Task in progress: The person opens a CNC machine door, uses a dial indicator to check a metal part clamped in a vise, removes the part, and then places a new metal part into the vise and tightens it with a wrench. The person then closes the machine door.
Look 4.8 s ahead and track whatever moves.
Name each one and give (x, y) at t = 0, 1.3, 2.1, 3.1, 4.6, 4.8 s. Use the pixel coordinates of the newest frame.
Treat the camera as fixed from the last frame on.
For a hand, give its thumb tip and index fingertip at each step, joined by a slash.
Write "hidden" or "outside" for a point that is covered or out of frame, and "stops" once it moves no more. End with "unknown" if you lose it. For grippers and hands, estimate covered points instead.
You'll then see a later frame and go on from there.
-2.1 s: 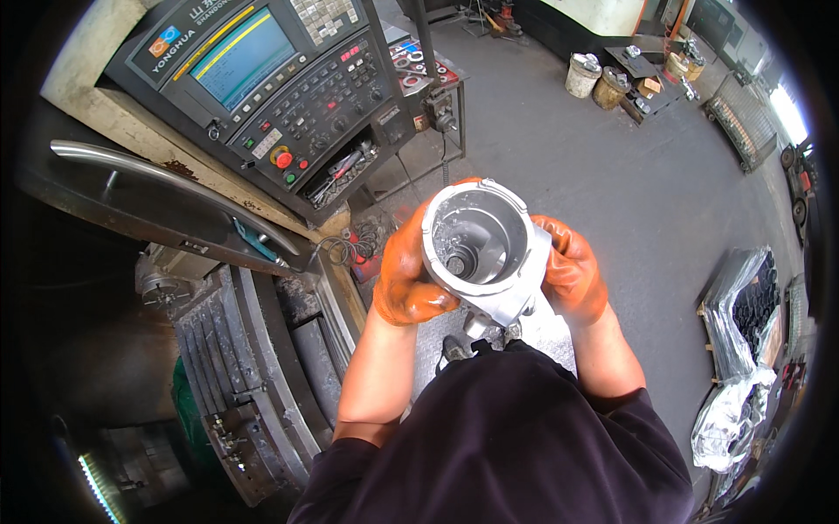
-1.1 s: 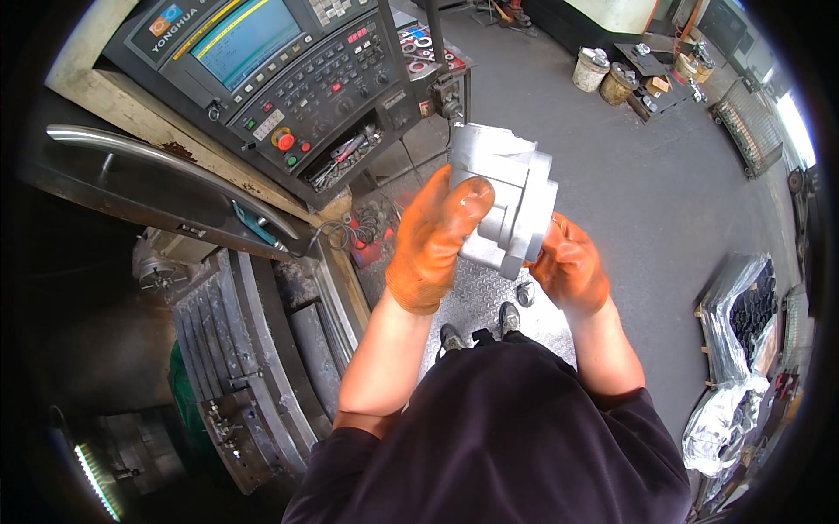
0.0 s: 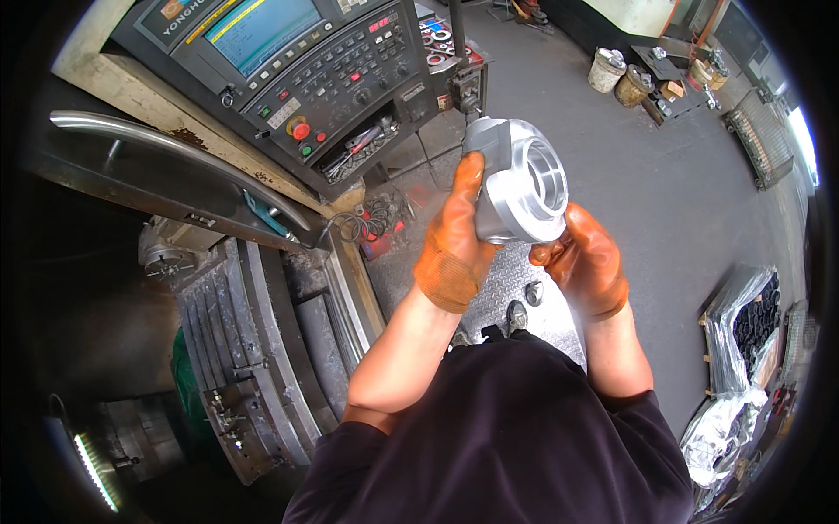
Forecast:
machined aluminum housing: (515, 181) (539, 178) (537, 203) (534, 270) hidden hidden
machined aluminum housing: (534, 292) (534, 292) (534, 292) (534, 292) (419, 296) (363, 342)
left hand: (469, 158)/(505, 154) (487, 157)/(550, 178) (502, 196)/(527, 187) (466, 333)/(466, 329) (438, 329)/(405, 320) (391, 371)/(363, 363)
right hand: (590, 216)/(537, 213) (632, 211)/(563, 205) (590, 218)/(565, 214) (536, 274)/(544, 276) (430, 300)/(432, 301) (367, 352)/(372, 352)

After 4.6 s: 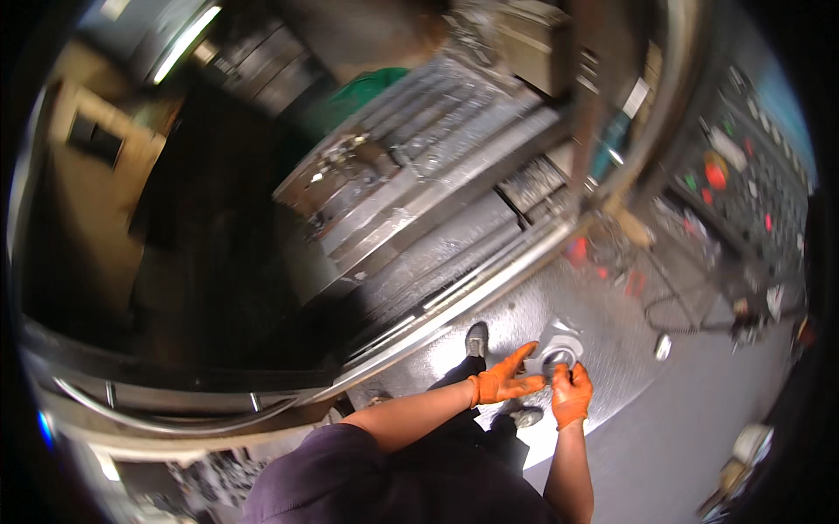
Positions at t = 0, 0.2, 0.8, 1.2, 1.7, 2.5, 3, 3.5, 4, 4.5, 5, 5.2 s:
machined aluminum housing: (557, 350) (498, 306) (397, 281) (406, 296) (396, 297) (381, 323) (376, 321) (375, 331) (364, 327) (366, 275) (384, 207) (381, 192)
teal air blow gun with long nozzle: (607, 151) (607, 151) (634, 185) (641, 181) (530, 342) (435, 206) (412, 220) (422, 213) (495, 247) (549, 213) (594, 184) (594, 184)
left hand: (531, 389)/(532, 345) (475, 349)/(473, 310) (382, 290)/(403, 287) (389, 303)/(408, 300) (381, 305)/(400, 302) (369, 329)/(390, 325) (367, 325)/(389, 321) (366, 338)/(387, 331) (358, 334)/(379, 328) (359, 282)/(381, 277) (377, 209)/(392, 210) (372, 197)/(385, 195)
right hand: (559, 369)/(557, 370) (494, 325)/(494, 327) (614, 187)/(622, 194) (605, 201)/(612, 197) (526, 350)/(529, 333) (440, 225)/(454, 225) (423, 236)/(436, 234) (431, 227)/(443, 227) (504, 260)/(514, 240) (623, 146)/(641, 140) (452, 213)/(457, 199) (386, 195)/(406, 193)

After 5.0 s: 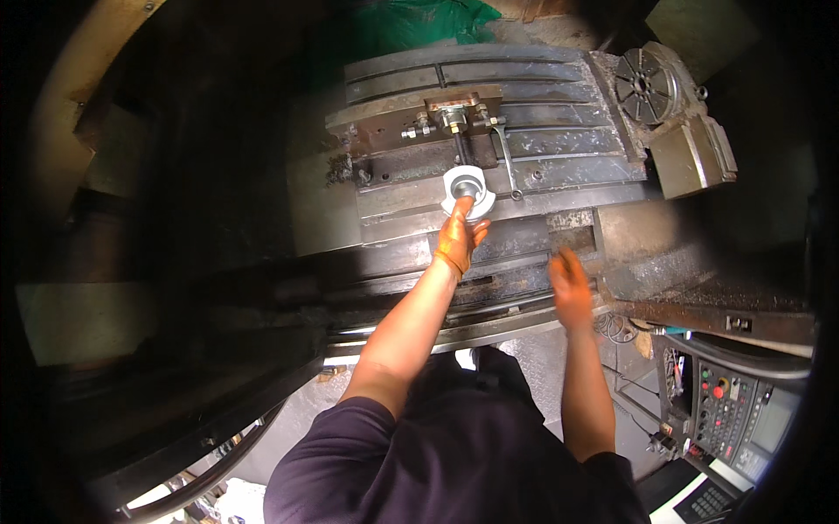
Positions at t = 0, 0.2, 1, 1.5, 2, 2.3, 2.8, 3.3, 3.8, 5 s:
machined aluminum housing: (467, 191) (472, 170) (458, 152) (464, 152) (462, 142) (460, 147) (461, 138) stops
small steel hex nut: (536, 174) (536, 174) (536, 174) (536, 174) (536, 174) (536, 174) (536, 174) (536, 174) (535, 171) (468, 174)
left hand: (468, 200)/(474, 200) (468, 180)/(477, 180) (453, 168)/(463, 168) (460, 170)/(467, 168) (463, 162)/(466, 166) (466, 161)/(469, 172) (470, 157)/(446, 120) (463, 151)/(456, 119) (458, 148)/(461, 137) (466, 143)/(458, 124)
right hand: (558, 271)/(563, 251) (496, 200)/(503, 194) (471, 177)/(465, 169) (478, 179)/(475, 168) (477, 167)/(473, 157) (483, 176)/(478, 160) (506, 174)/(509, 166) (539, 187)/(537, 181) (536, 187)/(532, 180) (460, 180)/(466, 177)

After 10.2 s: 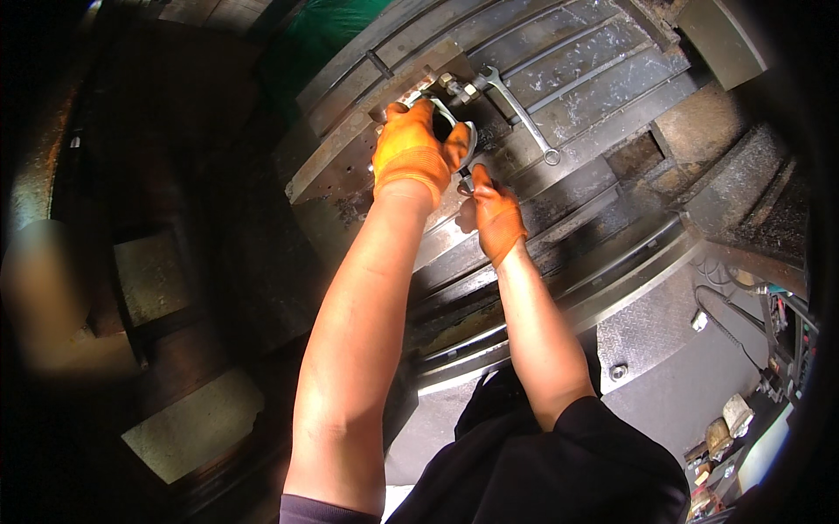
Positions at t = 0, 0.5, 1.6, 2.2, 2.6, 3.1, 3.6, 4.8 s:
small steel hex nut: (469, 182) (470, 183) (470, 182) (473, 182) (469, 182) (471, 182) (474, 183) (489, 194)
right hand: (475, 178)/(468, 189) (454, 183)/(475, 176) (479, 181)/(469, 181) (460, 189)/(481, 174) (474, 176)/(465, 185) (485, 170)/(461, 192) (460, 190)/(478, 177) (477, 199)/(492, 185)

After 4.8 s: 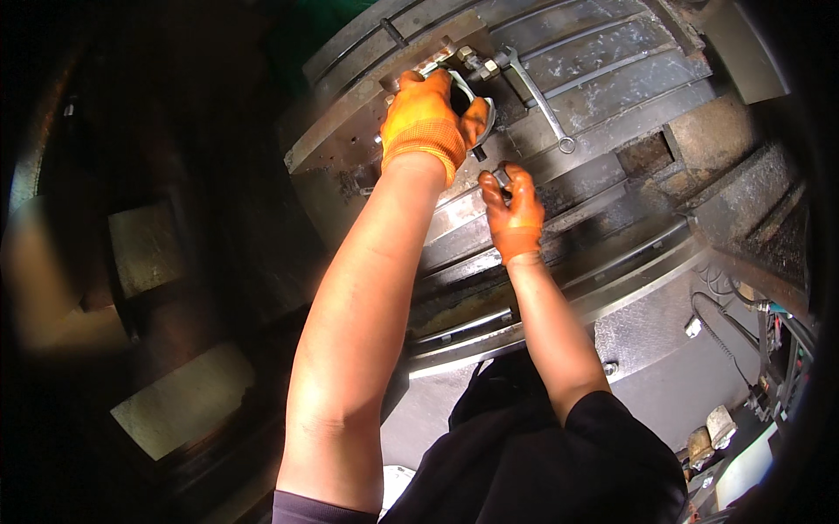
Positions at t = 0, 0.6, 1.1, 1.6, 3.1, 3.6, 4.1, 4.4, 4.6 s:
machined aluminum housing: (463, 102) (465, 102) (467, 101) (469, 100) (461, 104) (423, 116) (415, 109) (419, 109) (424, 108)
small steel hex nut: (501, 177) (487, 163) (489, 162) (489, 161) (477, 155) (462, 150) hidden hidden hidden
left hand: (476, 113)/(445, 92) (476, 110)/(446, 96) (470, 113)/(449, 100) (483, 106)/(450, 90) (474, 110)/(452, 89) (419, 84)/(414, 77) (402, 70)/(408, 72) (406, 71)/(412, 72) (413, 68)/(417, 68)
right hand: (488, 181)/(505, 167) (478, 191)/(494, 147) (482, 172)/(496, 155) (499, 160)/(478, 167) (454, 171)/(462, 158) (460, 157)/(468, 163) (450, 136)/(458, 148) (475, 139)/(452, 144) (448, 140)/(449, 143)

